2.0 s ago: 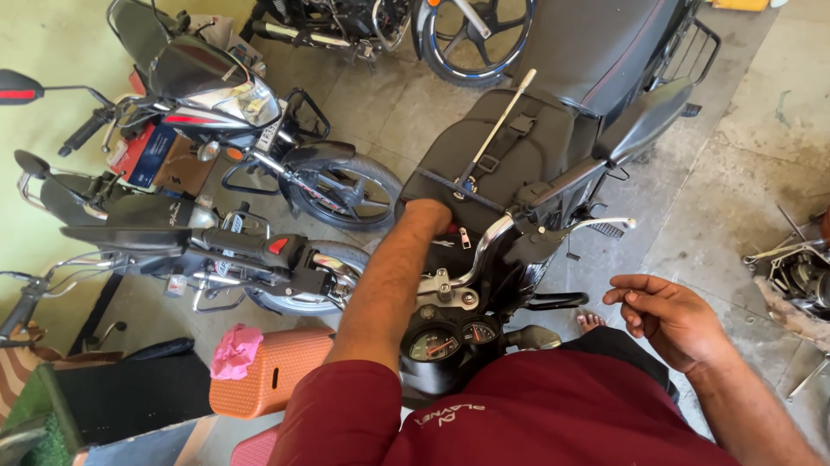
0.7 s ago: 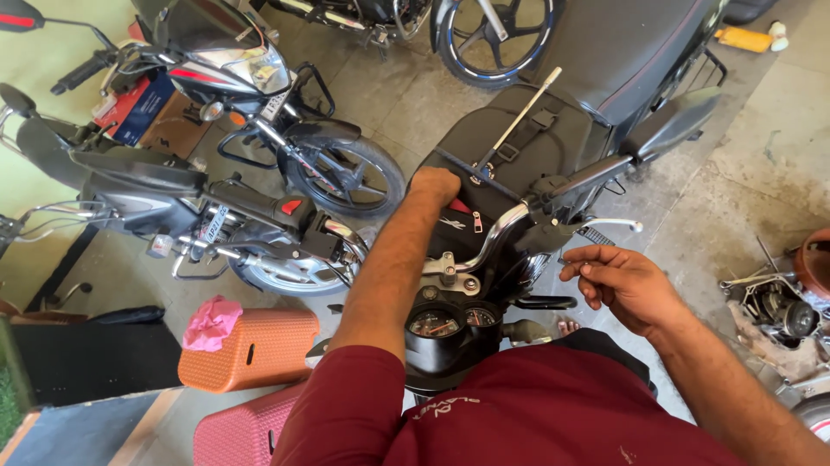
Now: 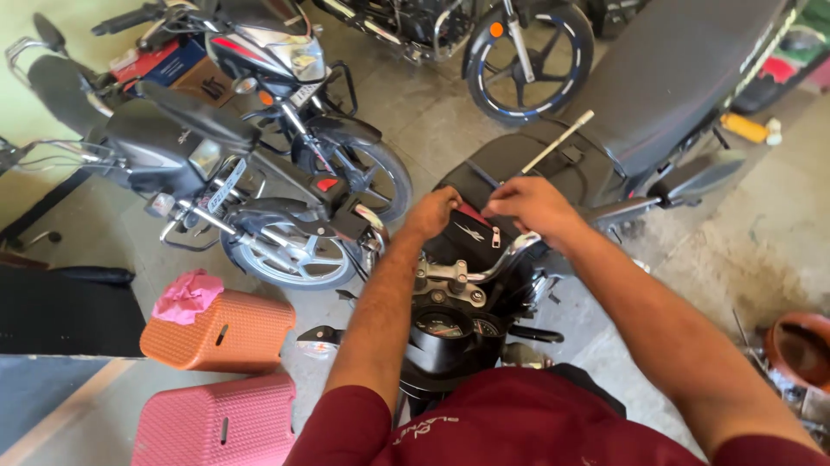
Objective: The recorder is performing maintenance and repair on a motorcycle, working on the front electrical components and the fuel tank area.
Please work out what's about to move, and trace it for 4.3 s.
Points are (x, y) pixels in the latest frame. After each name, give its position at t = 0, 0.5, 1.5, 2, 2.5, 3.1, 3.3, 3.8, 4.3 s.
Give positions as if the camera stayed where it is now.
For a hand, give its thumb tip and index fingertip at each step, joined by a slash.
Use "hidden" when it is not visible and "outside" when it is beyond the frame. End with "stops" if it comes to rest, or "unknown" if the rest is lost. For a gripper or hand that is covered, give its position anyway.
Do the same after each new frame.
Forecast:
small metal nuts and washers: hidden hidden (460, 213) (421, 239) (391, 284) stops
left hand: (455, 201)/(457, 201) (449, 197)/(452, 196) (417, 207)/(448, 199) (391, 216)/(425, 193) (355, 262)/(392, 237) (360, 263)/(397, 240) stops
right hand: (494, 205)/(492, 201) (457, 182)/(463, 195) (471, 181)/(439, 193) (461, 166)/(455, 165) (485, 211)/(460, 200) (486, 222)/(483, 217) (487, 225)/(476, 222) (485, 222)/(461, 215) (461, 227)/(436, 219)

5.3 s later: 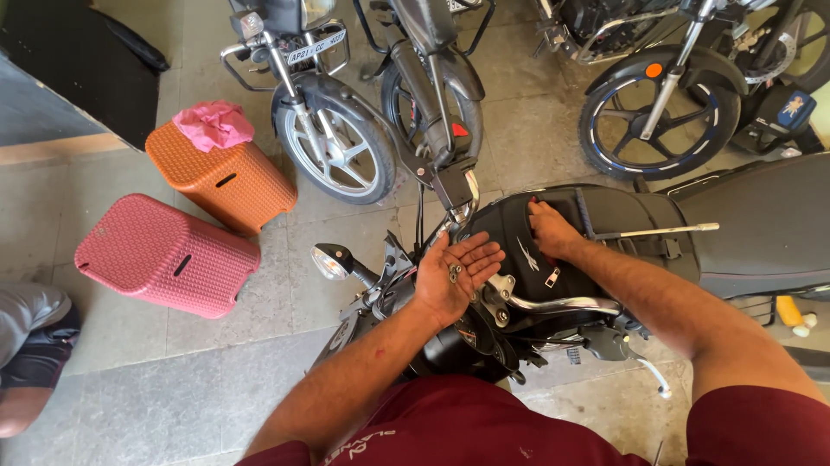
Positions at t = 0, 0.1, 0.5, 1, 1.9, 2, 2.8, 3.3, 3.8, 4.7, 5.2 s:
left hand: (443, 231)/(489, 237) (444, 232)/(489, 237) (444, 231)/(490, 238) (445, 230)/(490, 237) (443, 225)/(489, 236) (443, 224)/(489, 236) (445, 225)/(492, 235) (446, 225)/(492, 235) (445, 225)/(493, 236) (437, 227)/(494, 238) (448, 230)/(507, 240)
right hand: (529, 241)/(519, 231) (526, 242)/(516, 228) (530, 245)/(517, 235) (530, 243)/(524, 237) (541, 243)/(537, 243) (540, 240)/(535, 241) (549, 238)/(540, 237) (552, 246)/(540, 239) (554, 247)/(544, 239) (559, 228)/(554, 216) (516, 257)/(515, 232)

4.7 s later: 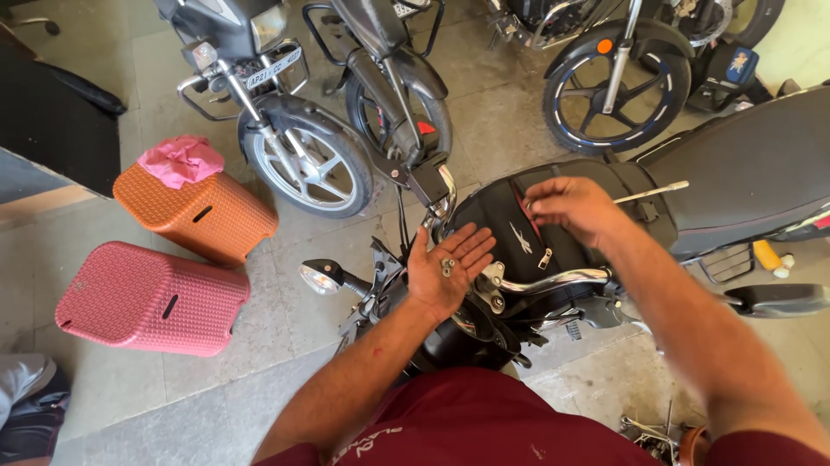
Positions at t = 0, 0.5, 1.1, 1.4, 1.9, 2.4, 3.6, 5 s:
right hand: (537, 205)/(530, 195) (500, 240)/(496, 216) (536, 223)/(517, 206) (532, 237)/(512, 221) (521, 228)/(502, 215) (524, 229)/(504, 202) (522, 242)/(493, 211) (535, 244)/(527, 239)

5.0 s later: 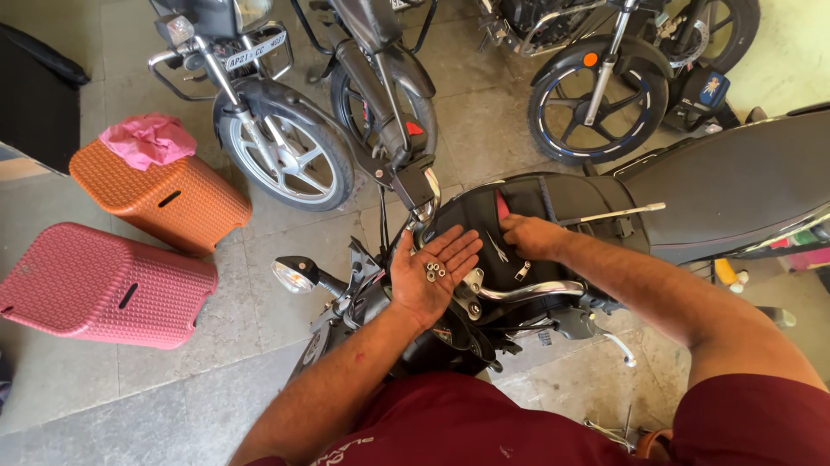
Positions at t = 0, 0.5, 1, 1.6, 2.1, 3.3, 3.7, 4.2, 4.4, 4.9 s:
right hand: (520, 254)/(513, 248) (513, 255)/(498, 249) (506, 252)/(499, 251) (509, 222)/(504, 220) (512, 210)/(503, 216) (518, 257)/(483, 230) (505, 252)/(479, 224) (519, 239)/(504, 224) (519, 256)/(514, 252) (513, 277)/(534, 263)

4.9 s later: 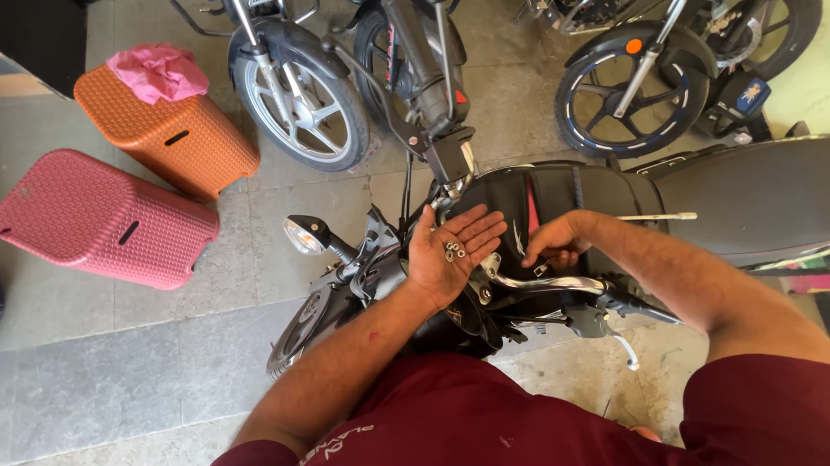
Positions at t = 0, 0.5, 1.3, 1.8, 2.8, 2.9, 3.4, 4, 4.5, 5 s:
right hand: (525, 265)/(548, 255) (523, 264)/(561, 264) (541, 265)/(550, 267) (531, 235)/(534, 237) (519, 246)/(502, 216) (513, 237)/(497, 206) (520, 203)/(517, 206) (510, 224)/(496, 198) (515, 210)/(504, 197) (521, 190)/(517, 195)

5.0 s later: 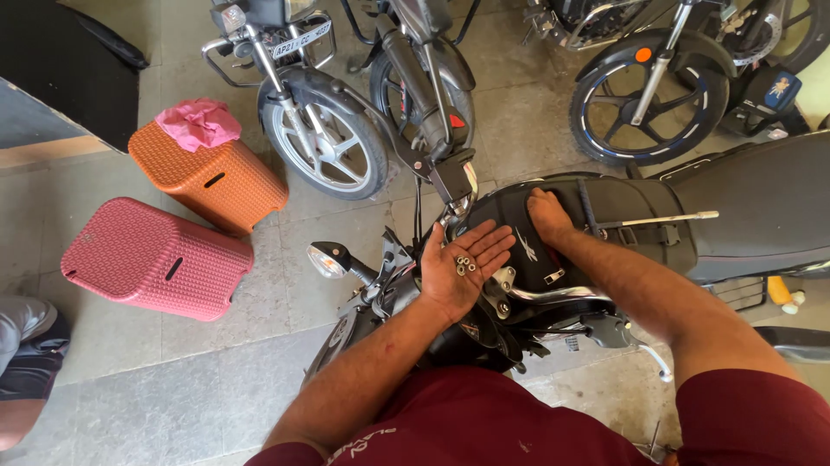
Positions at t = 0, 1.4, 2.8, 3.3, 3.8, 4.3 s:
small metal nuts and washers: (464, 264) (463, 260) (473, 266) (495, 287) (443, 336) (390, 399)
left hand: (436, 220)/(495, 223) (428, 218)/(491, 216) (440, 221)/(504, 222) (470, 235)/(535, 251) (402, 283)/(479, 287) (331, 373)/(410, 339)
right hand: (532, 205)/(529, 210) (534, 200)/(531, 200) (547, 228)/(539, 209) (534, 463)/(535, 443) outside (580, 451)/(580, 443)

